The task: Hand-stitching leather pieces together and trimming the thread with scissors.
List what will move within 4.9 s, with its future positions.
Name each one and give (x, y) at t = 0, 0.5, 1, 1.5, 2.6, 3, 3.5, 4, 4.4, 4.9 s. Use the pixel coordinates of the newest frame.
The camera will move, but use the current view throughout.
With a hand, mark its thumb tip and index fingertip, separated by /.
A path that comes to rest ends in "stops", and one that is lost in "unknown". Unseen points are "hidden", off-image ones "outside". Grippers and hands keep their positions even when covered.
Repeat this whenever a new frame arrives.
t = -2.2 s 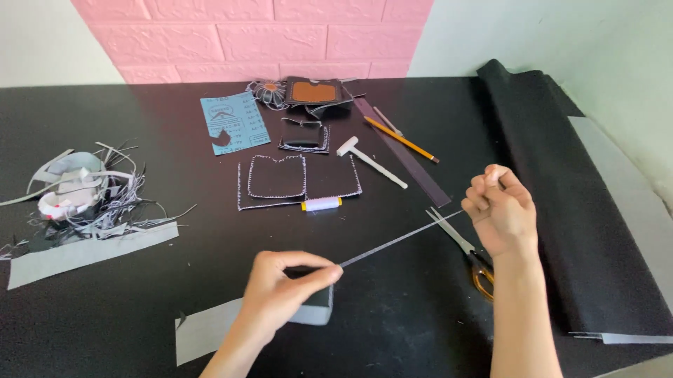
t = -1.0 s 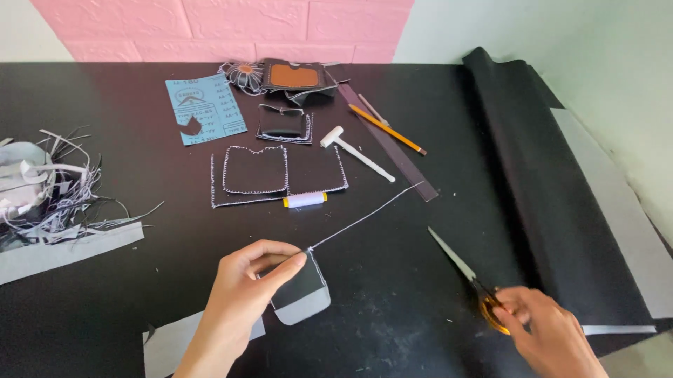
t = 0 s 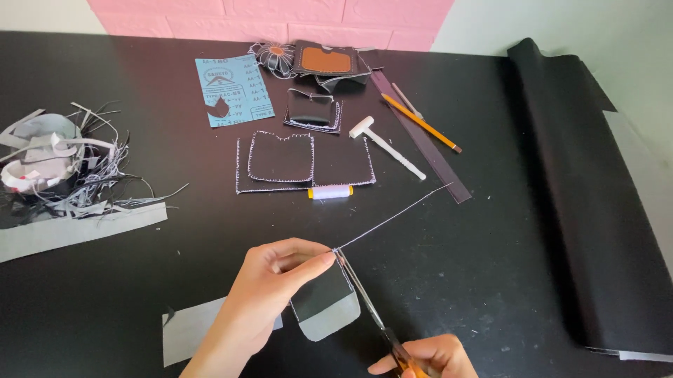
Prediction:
small black leather pouch with grey flap: (323, 297) (315, 298) (314, 298) (313, 299) (297, 292) (289, 246) (309, 240) (346, 324) (360, 350) (350, 288)
scissors with amber handles: (385, 331) (378, 329) (378, 328) (381, 328) (409, 329) (478, 307) (499, 338) (498, 317) stops
left hand: (332, 258)/(337, 255) (326, 258)/(332, 258) (326, 258)/(330, 256) (326, 261)/(330, 257) (310, 256)/(317, 257) (268, 215)/(280, 211) (283, 266)/(263, 263) (327, 360)/(318, 325) outside/(342, 355) (333, 307)/(337, 298)
right hand: (385, 365)/(372, 363) (378, 361)/(365, 364) (382, 359)/(365, 362) (389, 359)/(365, 365) (416, 358)/(389, 368) (494, 326)/(491, 290) (499, 311)/(489, 278) (536, 323)/(521, 290) (385, 373)/(375, 372) (377, 307)/(368, 314)

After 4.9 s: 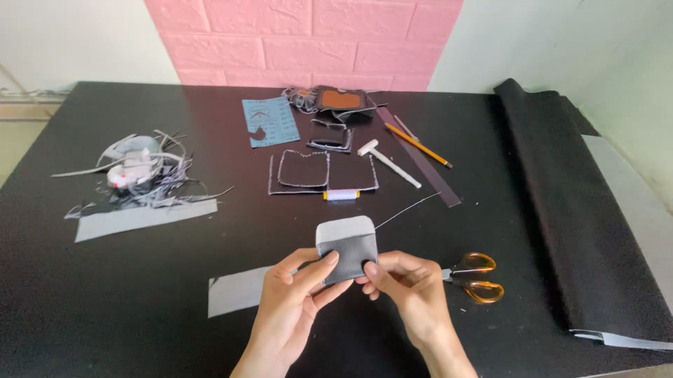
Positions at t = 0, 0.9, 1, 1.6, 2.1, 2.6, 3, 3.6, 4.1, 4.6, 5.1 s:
small black leather pouch with grey flap: (347, 249) (339, 211) (347, 214) (356, 227) (351, 237) (353, 236) (344, 237) (347, 237) (343, 221) (350, 224) (332, 214)
scissors with amber handles: (452, 276) (452, 276) (452, 276) (452, 276) (452, 276) (452, 276) (452, 276) (452, 276) (452, 276) (452, 276) (471, 268)
left hand: (333, 257)/(337, 255) (336, 218)/(339, 207) (346, 221)/(350, 211) (337, 221)/(344, 212) (338, 230)/(341, 228) (345, 234)/(348, 224) (343, 229)/(347, 230) (342, 226)/(350, 229) (328, 219)/(330, 225) (337, 235)/(332, 204) (319, 214)/(321, 205)
right hand: (367, 266)/(361, 272) (443, 262)/(440, 245) (415, 254)/(407, 221) (374, 220)/(363, 211) (376, 236)/(359, 217) (367, 228)/(365, 217) (367, 223)/(358, 217) (365, 228)/(361, 216) (441, 213)/(436, 195) (487, 305)/(480, 273) (491, 297)/(489, 293)

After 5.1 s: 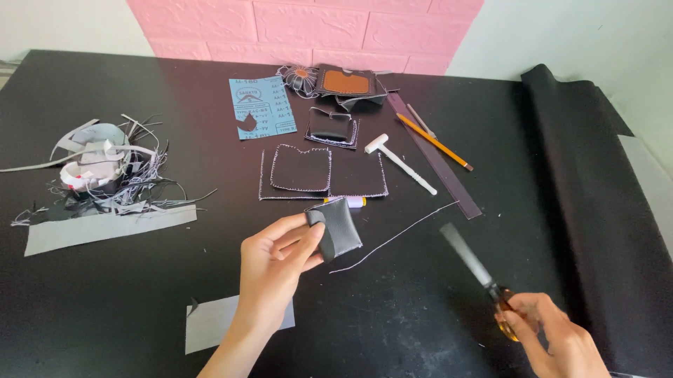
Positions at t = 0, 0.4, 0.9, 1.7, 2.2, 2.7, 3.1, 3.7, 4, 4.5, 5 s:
small black leather pouch with grey flap: (335, 229) (341, 237) (344, 229) (346, 225) (332, 245) (321, 250) (326, 251) (308, 250) (343, 319) (343, 327) (343, 327)
scissors with amber handles: (491, 287) (451, 248) (411, 231) (433, 231) (425, 234) (455, 218) (507, 279) (506, 304) (495, 295) stops
needle with white thread: (393, 237) (393, 237) (393, 237) (393, 237) (393, 237) (393, 237) (393, 237) (393, 237) (393, 237) (393, 237) (437, 283)
left hand: (320, 231)/(322, 215) (328, 237)/(328, 222) (333, 239)/(331, 230) (334, 241)/(327, 239) (342, 245)/(326, 261) (286, 244)/(327, 238) (291, 232)/(320, 219) (323, 243)/(319, 250) outside/(369, 341) (332, 267)/(328, 263) (330, 262)/(324, 269)
right hand: (512, 320)/(509, 314) (423, 297)/(416, 285) (351, 254)/(372, 252) (365, 249)/(380, 251) (362, 249)/(378, 248) (444, 241)/(427, 254) (516, 318)/(530, 313) (527, 337)/(539, 316) (516, 331)/(528, 308) (512, 323)/(521, 302) (459, 272)/(459, 266)

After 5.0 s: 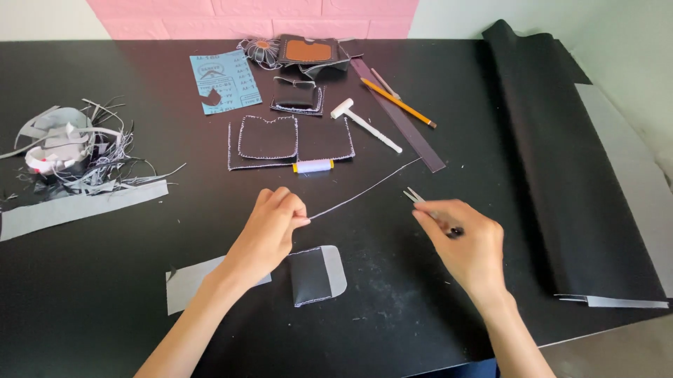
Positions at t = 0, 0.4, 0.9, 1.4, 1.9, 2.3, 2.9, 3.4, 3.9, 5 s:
needle with white thread: (365, 192) (371, 181) (340, 203) (301, 196) (356, 183) (313, 199) (289, 190) (296, 194) (288, 194) (276, 187)
left hand: (303, 220)/(298, 228) (305, 211)/(305, 218) (313, 182)/(324, 188) (294, 196)/(305, 204) (328, 228)/(332, 230) (304, 216)/(306, 219) (252, 174)/(267, 177) (251, 181)/(261, 184) (248, 183)/(261, 186) (226, 172)/(236, 169)
right hand: (420, 214)/(418, 207) (313, 208)/(307, 206) (314, 169)/(312, 165) (310, 194)/(309, 194) (380, 144)/(375, 138) (318, 189)/(328, 202) (309, 217)/(319, 214) (316, 219)/(338, 213) (311, 212)/(332, 215) (311, 208)/(324, 200)

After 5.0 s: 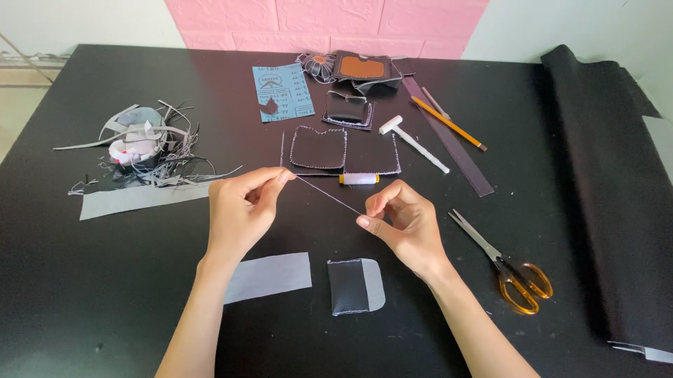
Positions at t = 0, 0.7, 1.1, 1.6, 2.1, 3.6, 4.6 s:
needle with white thread: (328, 195) (328, 195) (328, 195) (328, 196) (330, 196) (322, 206) (333, 256)
left hand: (282, 177)/(292, 175) (281, 179)/(291, 175) (282, 179)/(292, 178) (280, 179)/(291, 177) (277, 179)/(291, 180) (306, 191)/(308, 201) (345, 224)/(329, 208)
right hand: (359, 219)/(373, 213) (360, 216)/(367, 215) (361, 215)/(366, 216) (361, 217)/(366, 219) (369, 216)/(370, 218) (489, 270)/(501, 242) (336, 232)/(322, 209)

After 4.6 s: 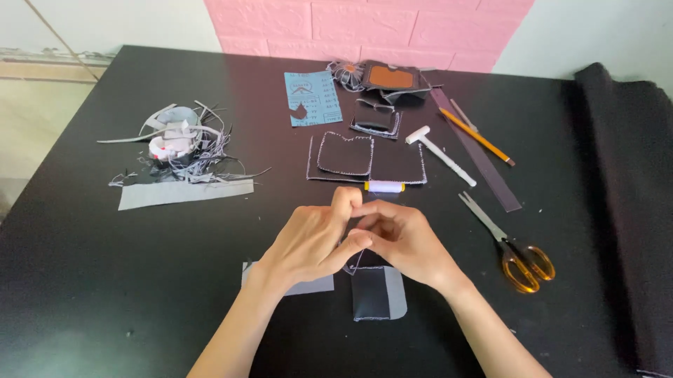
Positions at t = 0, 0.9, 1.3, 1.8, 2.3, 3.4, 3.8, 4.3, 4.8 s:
small black leather pouch with grey flap: (379, 293) (379, 293) (379, 293) (383, 268) (363, 217) (364, 242) stops
needle with white thread: (354, 262) (352, 251) (437, 224) (424, 235) (451, 213) (417, 213) (436, 223) (448, 224) (448, 224)
left hand: (370, 232)/(353, 215) (357, 207)/(351, 150) (388, 284)/(380, 252) (388, 266)/(374, 241) (365, 213)/(365, 199) (181, 194)/(179, 194) (202, 167)/(203, 169) (135, 207)/(111, 209) (144, 204)/(122, 200)
right hand: (357, 240)/(345, 216) (376, 226)/(371, 229) (493, 179)/(505, 183) (448, 202)/(450, 176) (497, 169)/(489, 165) (401, 215)/(399, 211) (415, 214)/(416, 202) (520, 246)/(519, 237) (535, 262)/(536, 253)

